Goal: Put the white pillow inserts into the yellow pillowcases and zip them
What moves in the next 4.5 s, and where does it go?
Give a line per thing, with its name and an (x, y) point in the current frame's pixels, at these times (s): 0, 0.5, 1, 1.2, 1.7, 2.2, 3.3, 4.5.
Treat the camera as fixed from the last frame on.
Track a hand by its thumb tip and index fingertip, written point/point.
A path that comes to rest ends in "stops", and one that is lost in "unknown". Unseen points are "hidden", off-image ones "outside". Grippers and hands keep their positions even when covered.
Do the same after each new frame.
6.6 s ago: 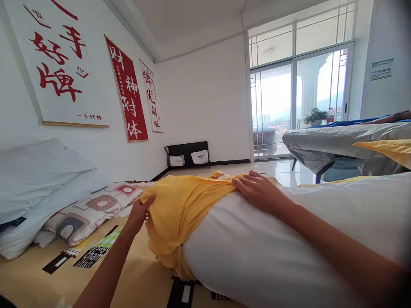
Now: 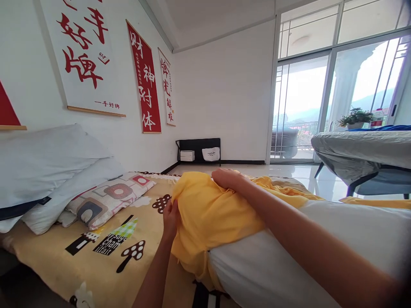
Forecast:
white pillow insert: (292, 257) (304, 259) (331, 275) (340, 282) (350, 280) (369, 280) (379, 282) (328, 289)
yellow pillowcase: (209, 218) (205, 217) (213, 215) (212, 213) (207, 212) (217, 209) (209, 202) (183, 253)
left hand: (177, 201)/(179, 200) (171, 202)/(173, 198) (184, 212)/(182, 213) (196, 222)/(190, 206) (247, 212)/(250, 194) (293, 215)/(295, 199) (198, 235)/(196, 230) (208, 303)/outside
right hand: (213, 184)/(213, 182) (238, 200)/(234, 183) (280, 215)/(290, 208) (285, 215)/(287, 202) (336, 242)/(322, 218) (299, 219)/(295, 217) (309, 208)/(301, 198) outside/(257, 305)

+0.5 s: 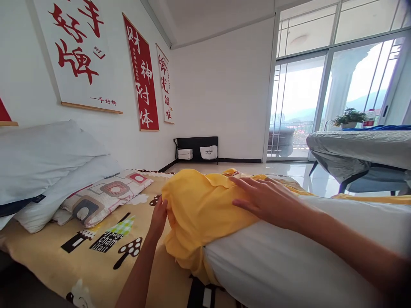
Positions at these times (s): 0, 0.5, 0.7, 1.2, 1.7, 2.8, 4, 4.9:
white pillow insert: (295, 252) (321, 267) (329, 274) (339, 272) (357, 272) (366, 273) (318, 280) (328, 281)
yellow pillowcase: (202, 214) (210, 211) (209, 209) (204, 208) (214, 206) (206, 199) (180, 249) (188, 254)
left hand: (168, 199)/(171, 195) (181, 209)/(179, 210) (193, 218)/(187, 203) (243, 208)/(246, 191) (287, 211)/(290, 196) (195, 231)/(193, 226) (204, 296)/(201, 305) (247, 305)/outside
right hand: (234, 197)/(231, 180) (274, 211)/(284, 205) (279, 211)/(282, 199) (327, 236)/(315, 213) (292, 215)/(289, 213) (303, 204)/(295, 195) outside/(250, 297) (245, 277)/(244, 280)

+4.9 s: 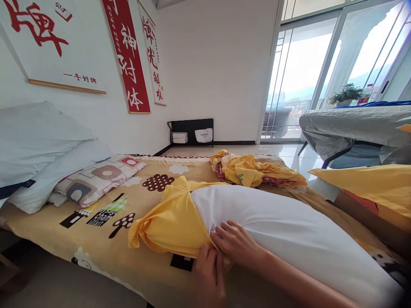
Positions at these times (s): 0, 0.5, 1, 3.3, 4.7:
white pillow insert: (283, 235) (275, 238) (284, 237) (260, 233) (278, 242)
left hand: (215, 256)/(223, 263) (216, 261)/(214, 261) (232, 233)/(229, 248) unknown
right hand: (218, 237)/(217, 239) (236, 258)/(221, 249) (246, 243)/(240, 247) (246, 261)/(222, 244) (228, 247)/(223, 249)

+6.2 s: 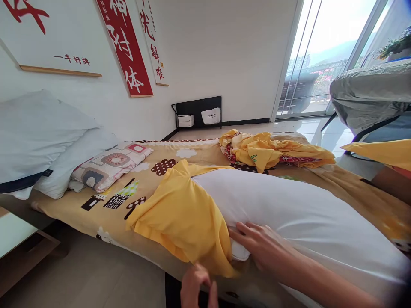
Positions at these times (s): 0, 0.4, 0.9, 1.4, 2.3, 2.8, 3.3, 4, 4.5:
white pillow insert: (289, 222) (291, 225) (288, 221) (286, 220) (289, 222) (278, 230) (293, 217) (292, 202) (281, 195)
yellow pillowcase: (182, 218) (180, 212) (185, 215) (181, 217) (177, 220) (169, 219) (163, 218) (156, 196) (145, 193)
left hand: (217, 283)/(216, 289) (199, 249)/(198, 251) (213, 255)/(212, 269) (215, 277)/(213, 278) (234, 271)/(240, 274) (213, 232)/(213, 208) (232, 251)/(241, 241) (183, 147)/(182, 142) (226, 172)/(233, 152)
right hand: (257, 248)/(230, 238) (253, 245)/(231, 239) (252, 239)/(230, 233) (254, 250)/(224, 236) (238, 249)/(227, 246) (273, 177)/(274, 173) unknown

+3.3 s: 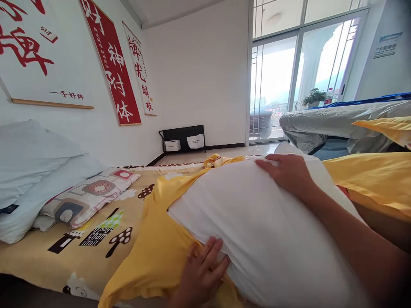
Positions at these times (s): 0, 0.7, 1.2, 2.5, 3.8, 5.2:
white pillow insert: (263, 227) (254, 210) (249, 207) (249, 208) (259, 212) (253, 199)
yellow pillowcase: (154, 244) (152, 216) (146, 213) (158, 203) (165, 201) (178, 217)
left hand: (220, 270)/(227, 256) (175, 173)/(174, 169) (208, 190)/(212, 175) (211, 189)/(211, 188) (178, 194)/(178, 200) (246, 236)/(239, 238)

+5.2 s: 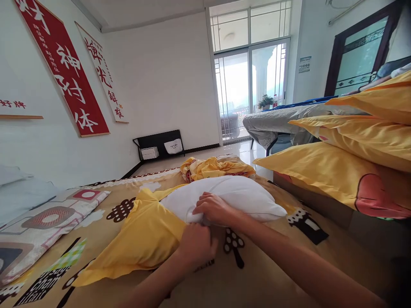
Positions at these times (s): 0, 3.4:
white pillow insert: (218, 199) (187, 253)
yellow pillowcase: (141, 235) (171, 202)
left hand: (213, 237)/(209, 240) (186, 306)/(200, 280)
right hand: (204, 213)/(197, 218) outside

